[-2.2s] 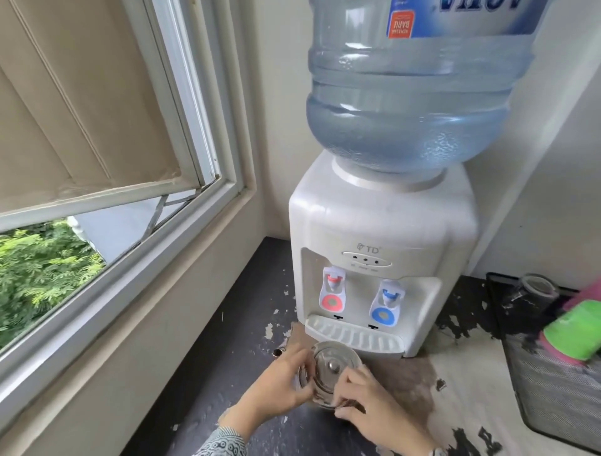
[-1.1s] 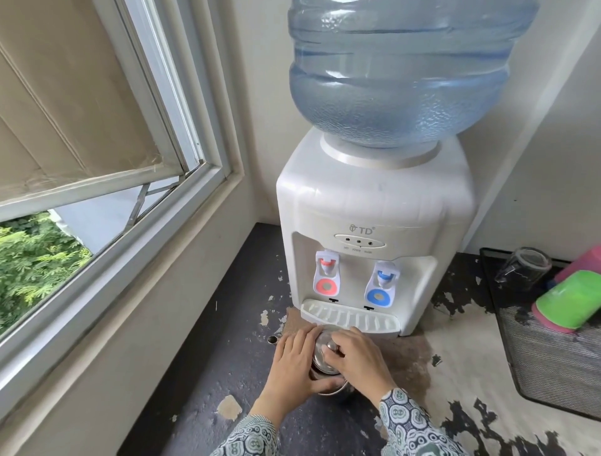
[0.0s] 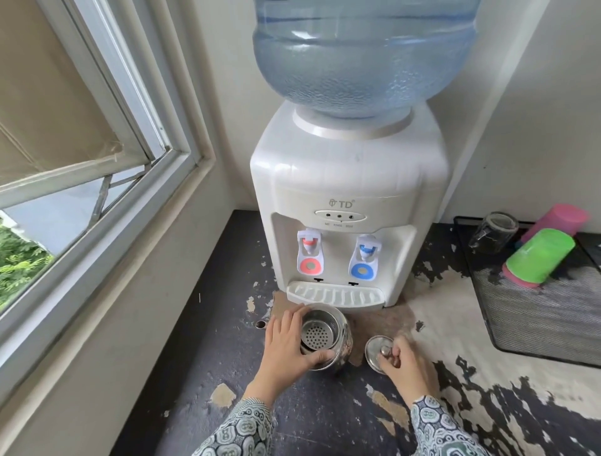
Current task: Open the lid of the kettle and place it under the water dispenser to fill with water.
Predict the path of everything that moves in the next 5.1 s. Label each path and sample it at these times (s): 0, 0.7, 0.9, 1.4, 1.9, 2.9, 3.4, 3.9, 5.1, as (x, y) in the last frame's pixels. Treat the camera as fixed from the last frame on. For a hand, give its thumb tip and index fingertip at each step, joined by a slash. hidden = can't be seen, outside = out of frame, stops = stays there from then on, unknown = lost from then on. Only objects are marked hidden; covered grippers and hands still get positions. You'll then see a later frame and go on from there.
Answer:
stainless steel kettle: (321, 339) (318, 335) (311, 312) (305, 295) (306, 299) (308, 293) stops
left hand: (334, 350)/(311, 303) (328, 371)/(307, 303) (323, 341)/(297, 281) (316, 309)/(292, 264) (317, 309)/(289, 266) (317, 310)/(293, 264) (314, 307)/(294, 262) (311, 306)/(299, 260) (309, 305)/(299, 260)
right hand: (378, 355)/(393, 356) (330, 321)/(341, 302) (326, 289)/(330, 289) (322, 268)/(324, 253) (306, 289)/(300, 270) (320, 300)/(323, 263) (323, 296)/(325, 259) (327, 297)/(325, 260) (330, 300)/(327, 260)

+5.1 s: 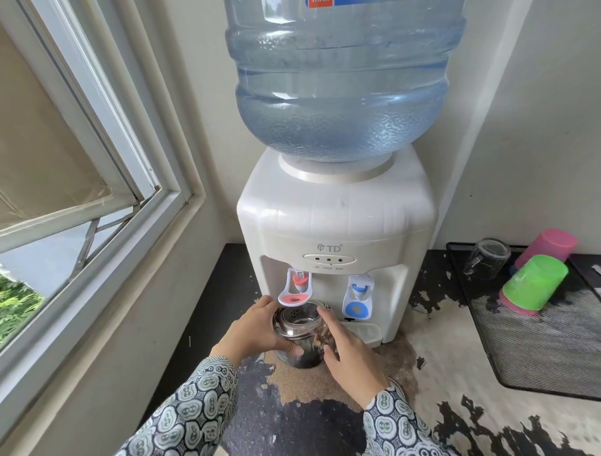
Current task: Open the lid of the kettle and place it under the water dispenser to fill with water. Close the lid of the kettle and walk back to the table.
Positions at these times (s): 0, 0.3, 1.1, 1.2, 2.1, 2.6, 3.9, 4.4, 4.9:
stainless steel kettle: (300, 336) (300, 336) (304, 337) (304, 338) (306, 341) (305, 339) (323, 403) (321, 403) (316, 405)
round steel kettle lid with knob: (387, 393) (387, 393) (387, 393) (387, 393) (387, 393) (387, 393) (381, 401) (364, 374) (319, 396)
red and white dispenser tap lever: (296, 291) (296, 291) (294, 291) (294, 291) (296, 305) (302, 297) stops
left hand: (303, 350)/(292, 299) (302, 351)/(292, 299) (301, 355)/(295, 298) (301, 354)/(296, 298) (303, 354)/(297, 309) (305, 356)/(298, 307) (319, 444)/(301, 366) (321, 445)/(300, 367) (325, 444)/(301, 363)
right hand: (325, 343)/(319, 301) (324, 342)/(317, 301) (301, 283)/(306, 309) (304, 281)/(306, 306) (301, 308)/(304, 318) (313, 325)/(323, 311) (383, 415)/(385, 390) (362, 377)/(365, 365) (318, 396)/(317, 375)

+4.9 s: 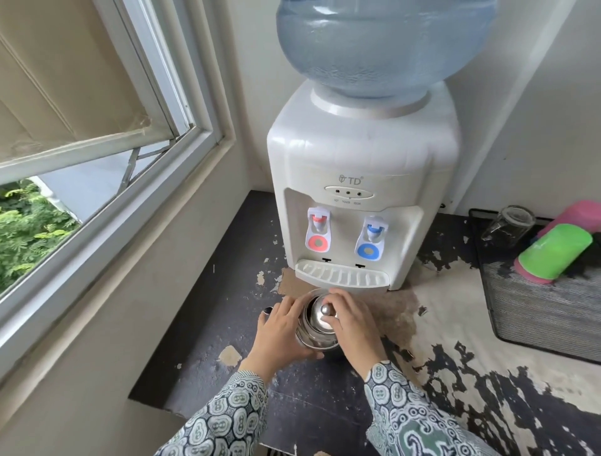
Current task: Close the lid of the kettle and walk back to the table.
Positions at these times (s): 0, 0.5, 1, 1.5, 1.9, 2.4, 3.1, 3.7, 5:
stainless steel kettle: (321, 325) (318, 326) (321, 326) (323, 326) (324, 327) (323, 327) (403, 393) hidden hidden
round steel kettle lid with knob: (325, 313) (324, 314) (322, 314) (322, 314) (325, 316) (323, 316) (420, 387) hidden hidden
left hand: (325, 356)/(311, 291) (323, 358)/(311, 294) (323, 353)/(311, 293) (324, 347)/(314, 299) (317, 313)/(309, 313) (302, 302)/(308, 310) (400, 325)/(381, 360) unknown
right hand: (324, 318)/(324, 302) (321, 316)/(325, 302) (318, 317)/(321, 301) (319, 305)/(323, 304) (344, 286)/(327, 297) (329, 306)/(333, 299) (415, 352)/(425, 372) unknown

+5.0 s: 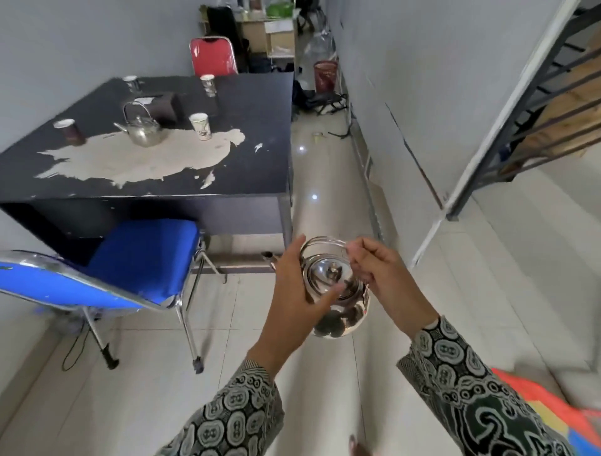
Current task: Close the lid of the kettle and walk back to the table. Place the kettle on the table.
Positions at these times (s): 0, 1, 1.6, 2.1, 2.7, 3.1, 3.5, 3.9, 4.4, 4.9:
stainless steel kettle: (332, 294) (294, 121) (274, 100) (263, 100) (241, 87) (218, 63) (189, 55) (184, 73) (184, 80) (176, 79)
round steel kettle lid with knob: (330, 276) (291, 115) (271, 95) (258, 98) (237, 85) (214, 61) (185, 53) (181, 71) (181, 78) (173, 76)
left hand: (346, 284)/(306, 235) (302, 129)/(273, 114) (289, 108)/(265, 99) (272, 114)/(259, 104) (250, 99)/(238, 86) (226, 75)/(215, 57) (200, 67)/(186, 54) (195, 87)/(184, 77) (193, 92)/(184, 81) (183, 91)/(174, 78)
right hand: (347, 244)/(350, 265) (292, 100)/(294, 106) (269, 83)/(272, 89) (261, 91)/(258, 91) (241, 80)/(238, 80) (215, 53)/(212, 53) (186, 42)/(183, 41) (183, 65)/(180, 63) (187, 73)/(181, 71) (188, 85)/(179, 80)

